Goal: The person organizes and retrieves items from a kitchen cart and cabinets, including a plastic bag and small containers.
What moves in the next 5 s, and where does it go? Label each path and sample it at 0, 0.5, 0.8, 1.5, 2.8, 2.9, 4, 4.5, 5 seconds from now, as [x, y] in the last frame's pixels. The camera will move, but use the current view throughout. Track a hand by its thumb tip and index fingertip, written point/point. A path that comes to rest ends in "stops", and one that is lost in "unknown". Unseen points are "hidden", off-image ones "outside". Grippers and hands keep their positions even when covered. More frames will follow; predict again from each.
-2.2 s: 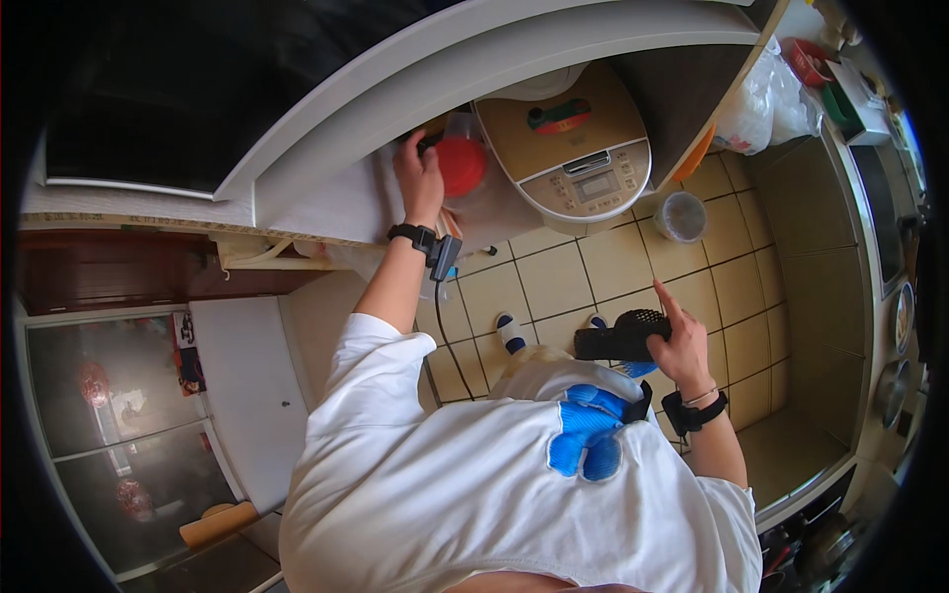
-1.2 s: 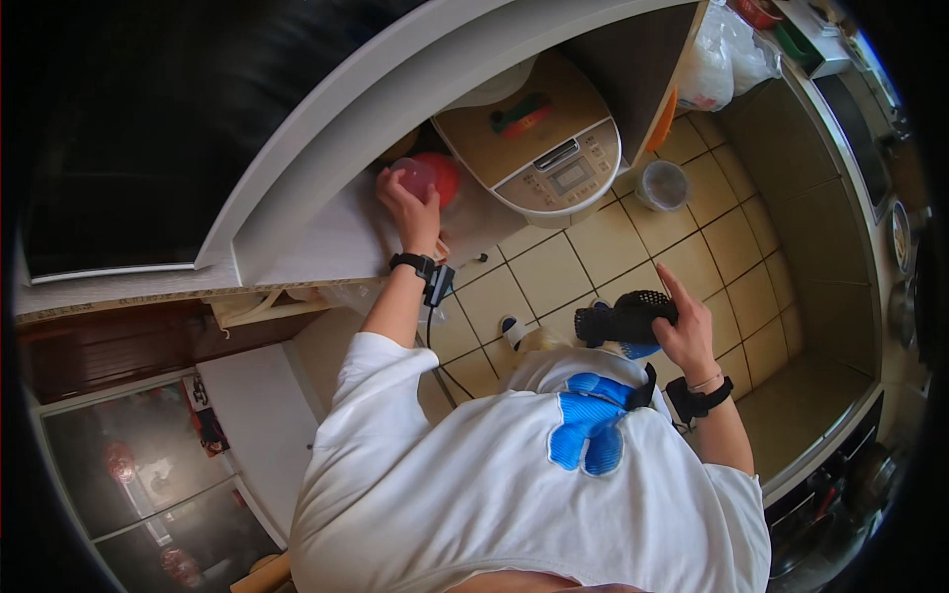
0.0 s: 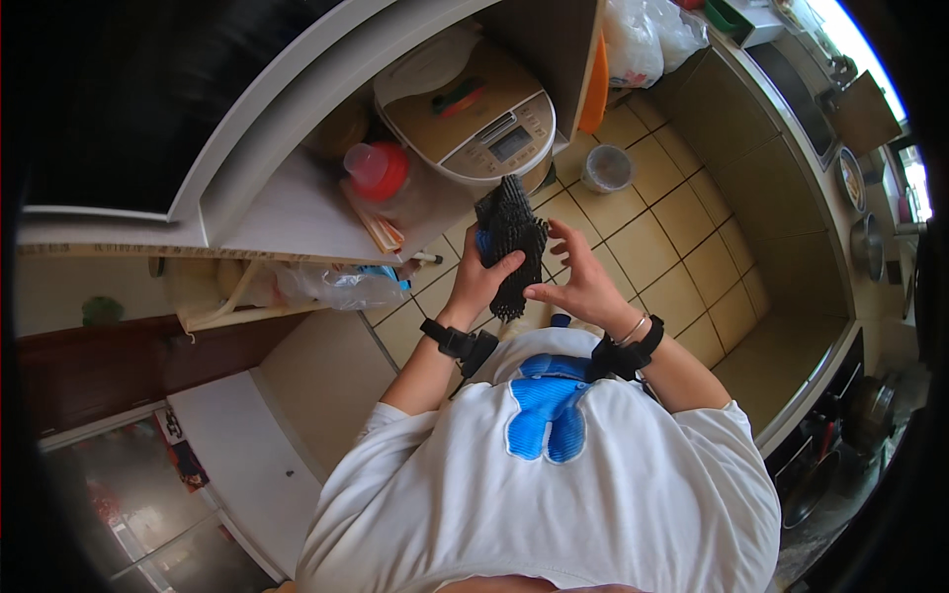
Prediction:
black and blue foam net sleeves: [509, 245] [469, 288] [432, 295] [458, 297] [450, 317] [453, 316] [605, 276] [713, 255] [707, 216]
left hand: [519, 250]/[502, 220] [459, 294]/[445, 262] [419, 304]/[400, 278] [450, 315]/[446, 284] [425, 304]/[433, 287] [426, 306]/[430, 288] [602, 284]/[601, 261] [694, 246]/[696, 234] [703, 209]/[703, 218]
right hand: [528, 293]/[550, 225] [482, 303]/[478, 285] [476, 293]/[469, 284] [453, 290]/[465, 261] [455, 318]/[447, 297] [463, 314]/[453, 296] [615, 283]/[633, 260] [738, 267]/[724, 245] [720, 233]/[712, 220]

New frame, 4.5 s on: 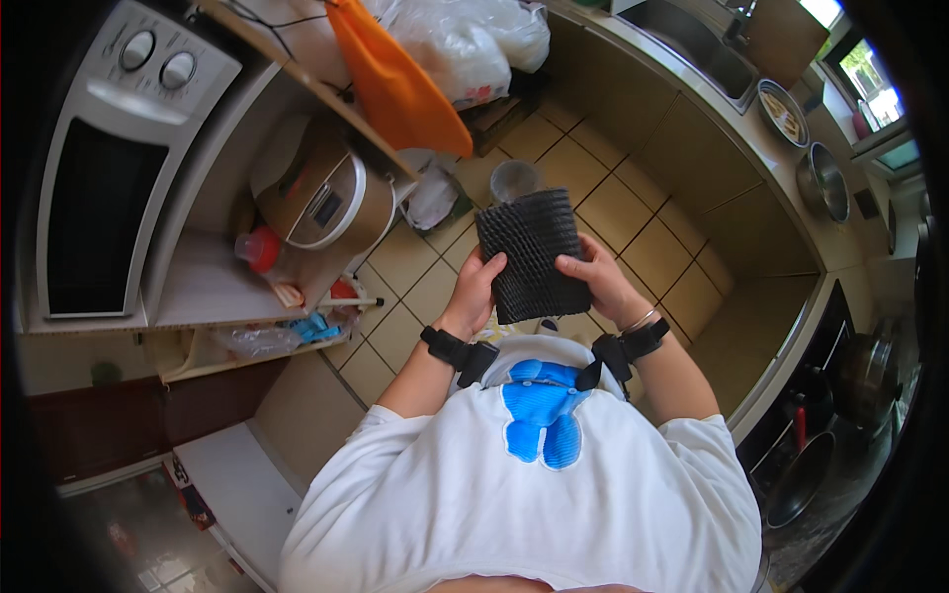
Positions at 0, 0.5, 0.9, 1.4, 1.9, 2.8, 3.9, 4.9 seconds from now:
black and blue foam net sleeves: [532, 255] [551, 211] [503, 176] [503, 162] [530, 128] [520, 163] [434, 432] [474, 374]
left hand: [502, 252]/[512, 238] [541, 206]/[553, 214] [500, 176]/[514, 185] [497, 177]/[507, 181] [518, 133]/[524, 139] [496, 173]/[512, 181] [430, 449]/[424, 438] [463, 382]/[466, 368]
right hand: [558, 260]/[554, 239] [564, 226]/[563, 213] [534, 174]/[549, 165] [540, 164]/[502, 126] [561, 121]/[549, 115] [547, 139]/[519, 135] [447, 425]/[432, 416] [501, 290]/[508, 283]

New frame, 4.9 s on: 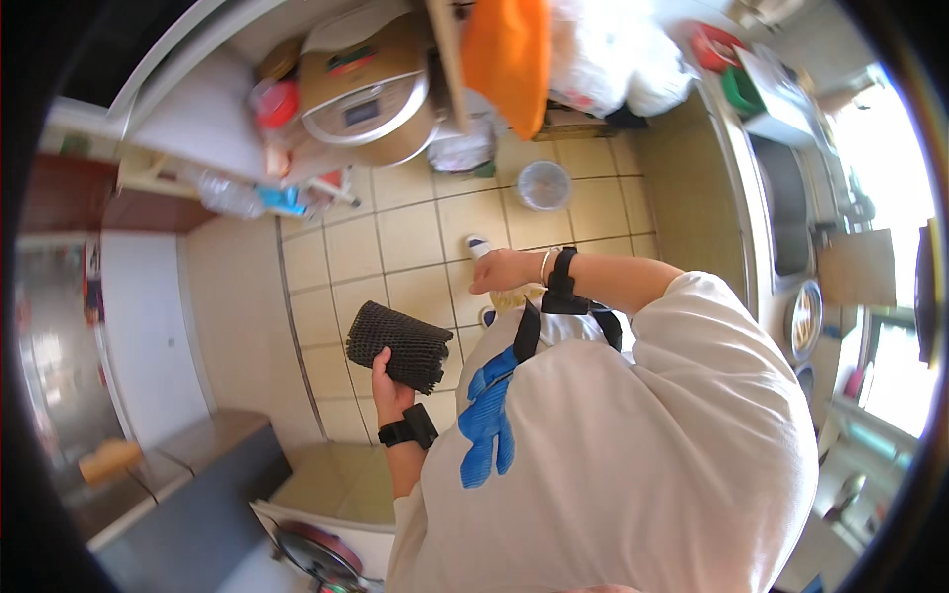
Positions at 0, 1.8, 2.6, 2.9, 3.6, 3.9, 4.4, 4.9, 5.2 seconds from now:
black and blue foam net sleeves: [399, 345] [579, 213] [631, 168] [641, 93] hidden hidden hidden hidden hidden
left hand: [385, 348]/[395, 334] [579, 199]/[556, 201] [599, 179]/[591, 181] [561, 190]/[559, 195] [569, 197]/[565, 202] [570, 198]/[568, 203] [566, 203]/[565, 208] [570, 204]/[569, 210] [565, 210]/[564, 216]
right hand: [470, 293]/[480, 286] [620, 114]/[621, 106] [639, 179]/[639, 176] [640, 107]/[646, 94] [624, 85]/[619, 82] [621, 91]/[623, 83] [606, 92]/[605, 90] [614, 90]/[612, 88] [609, 99]/[607, 99]

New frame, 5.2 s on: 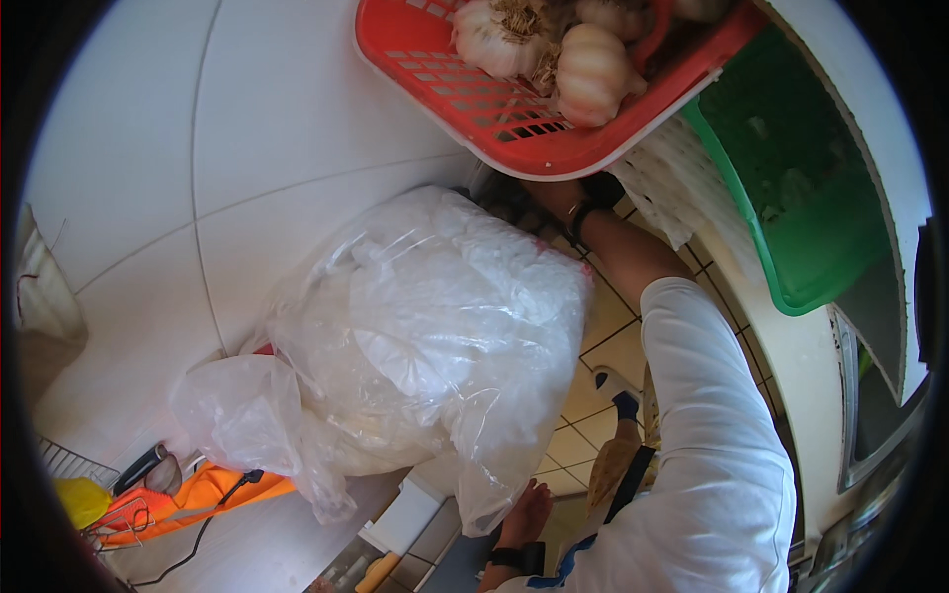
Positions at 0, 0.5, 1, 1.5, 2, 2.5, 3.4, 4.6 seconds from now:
large clear plastic bag with red label: hidden hidden hidden hidden [341, 494] [341, 494] [331, 475] [322, 506]
left hand: [528, 489]/[534, 483] [534, 494]/[541, 487] [539, 498]/[541, 492] [518, 514]/[518, 515] [567, 541]/[566, 540] [549, 540]/[550, 540] [481, 536]/[483, 534] [349, 478]/[348, 475]
right hand: [530, 172]/[530, 167] [526, 179]/[517, 164] [659, 364]/[657, 350] [647, 452]/[653, 434] [498, 479]/[501, 470] [433, 502]/[434, 496] [372, 475]/[369, 466] [333, 474]/[325, 465]

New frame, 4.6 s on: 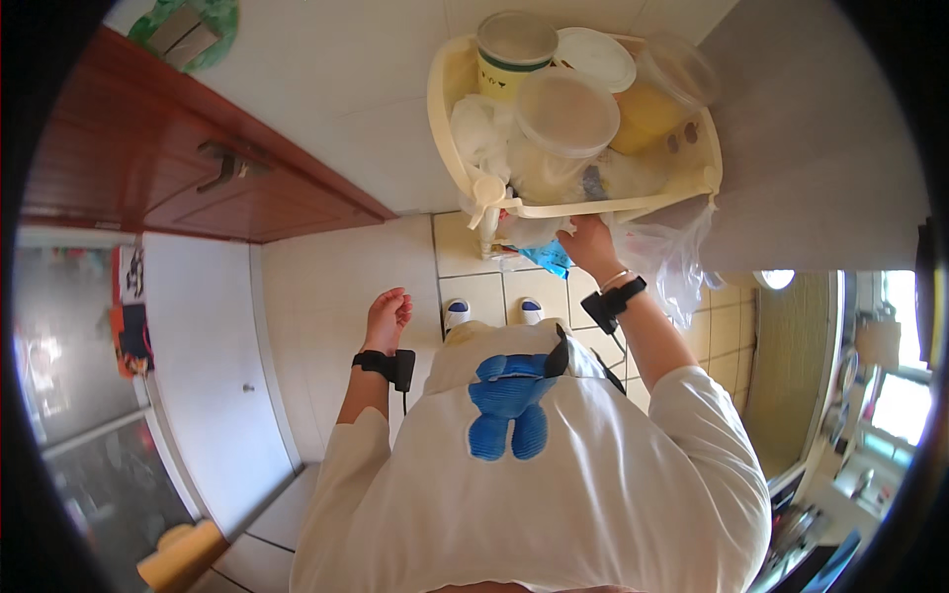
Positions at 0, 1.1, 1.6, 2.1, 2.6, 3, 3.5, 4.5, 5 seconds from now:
large clear plastic bag with red label: [664, 259] [664, 259] [664, 259] [664, 259] [680, 266] [671, 275] [629, 278] stops
thin transparent plastic bag: [675, 71] [730, 96] [677, 67] [677, 65] [677, 62] [677, 62] hidden hidden hidden
white plastic bag with red print: [491, 182] [491, 182] [491, 182] hidden hidden hidden [419, 233] [397, 280] [406, 281]
left hand: [399, 299]/[401, 292] [390, 264]/[394, 259] [398, 263]/[400, 258] [449, 200]/[445, 187] [483, 164]/[482, 152] [416, 179]/[423, 160] [403, 235]/[410, 219] [347, 273]/[351, 266] [395, 297]/[398, 246]
right hand: [562, 236]/[564, 211] [745, 214]/[747, 198] [712, 161]/[719, 130] [554, 296]/[556, 251] [597, 250]/[625, 218] [595, 249]/[605, 231] [449, 295]/[460, 266] [448, 294]/[446, 277] [444, 289]/[427, 272]

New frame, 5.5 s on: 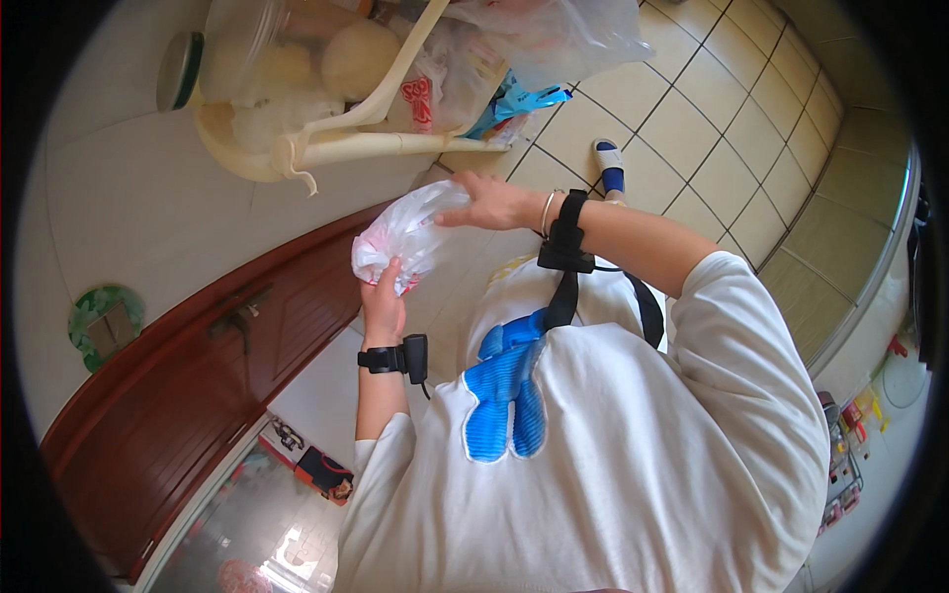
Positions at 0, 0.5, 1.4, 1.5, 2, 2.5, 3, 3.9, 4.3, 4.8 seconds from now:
white plastic bag with red print: [403, 237] [393, 229] [364, 251] [357, 237] [390, 126] hidden hidden [413, 116] [405, 136] [405, 136]
translucent plastic bag with red print: [423, 101] [423, 101] [423, 102] [424, 102] [419, 87] [410, 69] hidden hidden hidden hidden
left hand: [400, 259]/[387, 240] [386, 238]/[392, 223] [350, 253]/[347, 241] [345, 234]/[342, 223] [404, 127]/[408, 119] [391, 108]/[387, 99] [394, 98]/[369, 90] [406, 106]/[375, 98] [391, 168]/[379, 166] [573, 315]/[567, 310]
right hand: [440, 221]/[457, 177] [405, 232]/[399, 218] [423, 96]/[446, 90] [428, 90]/[441, 83] [420, 98]/[432, 88] [402, 118]/[411, 94] [397, 117]/[399, 101] [609, 269]/[616, 263] [661, 303]/[656, 302] [704, 296]/[686, 297]

